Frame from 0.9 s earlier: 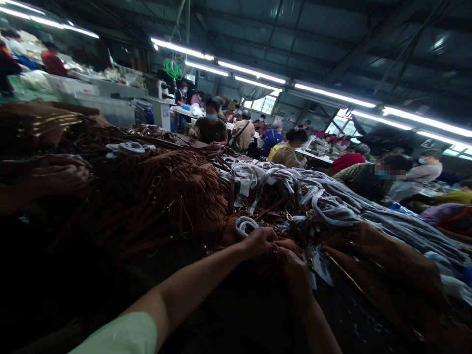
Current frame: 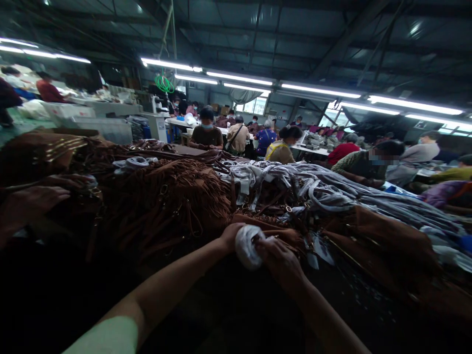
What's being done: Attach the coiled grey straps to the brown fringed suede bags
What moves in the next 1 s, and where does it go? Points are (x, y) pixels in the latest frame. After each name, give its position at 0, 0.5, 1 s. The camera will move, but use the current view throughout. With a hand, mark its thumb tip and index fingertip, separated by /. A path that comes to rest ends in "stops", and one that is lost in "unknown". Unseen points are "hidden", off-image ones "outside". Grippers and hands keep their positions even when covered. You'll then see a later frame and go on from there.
coiled grey strap: (249, 246) (255, 263) hidden
brown fringed suede bag: (274, 237) (277, 239) (260, 237)
left hand: (250, 240)/(254, 234) (254, 224)/(261, 222) (232, 225)/(228, 233)
right hand: (265, 255)/(253, 247) (270, 274)/(258, 267) (273, 255)/(266, 257)

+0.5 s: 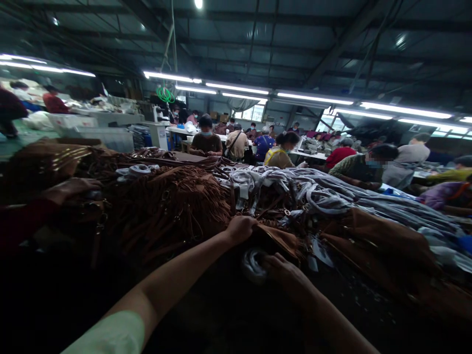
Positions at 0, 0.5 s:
brown fringed suede bag: (276, 242) (259, 240)
left hand: (254, 227)/(260, 225) (232, 229)/(228, 237)
right hand: (269, 276)/(258, 270) (273, 258)/(266, 261)

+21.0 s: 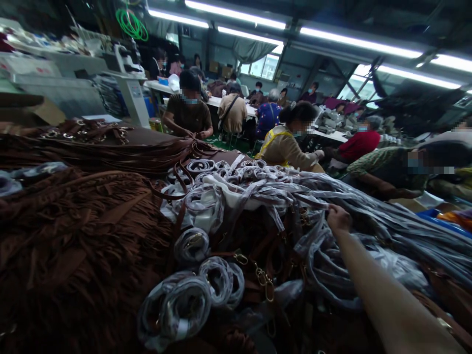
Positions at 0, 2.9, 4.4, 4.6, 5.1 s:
brown fringed suede bag: hidden (219, 339) (211, 323) (227, 336) (217, 350)

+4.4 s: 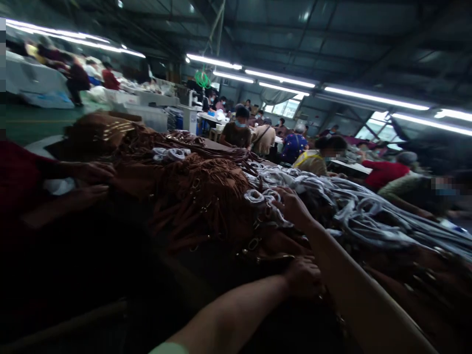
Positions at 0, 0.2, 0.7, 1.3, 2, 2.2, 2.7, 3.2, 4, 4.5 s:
brown fringed suede bag: (279, 251) (291, 257) (289, 257) (285, 255) (284, 258) stops
left hand: (326, 291)/(323, 285) (328, 288)/(324, 285) (329, 289)/(332, 290) (329, 300)/(327, 298) (326, 292)/(324, 289) stops
right hand: (275, 202)/(272, 190) (334, 231)/(331, 225) (337, 299)/(333, 289) (384, 319)/(375, 315) (378, 271)/(374, 271) (378, 263)/(376, 265) (450, 328)/(444, 328) (436, 334)/(435, 332) (418, 330)/(412, 328) (436, 328)/(428, 329)

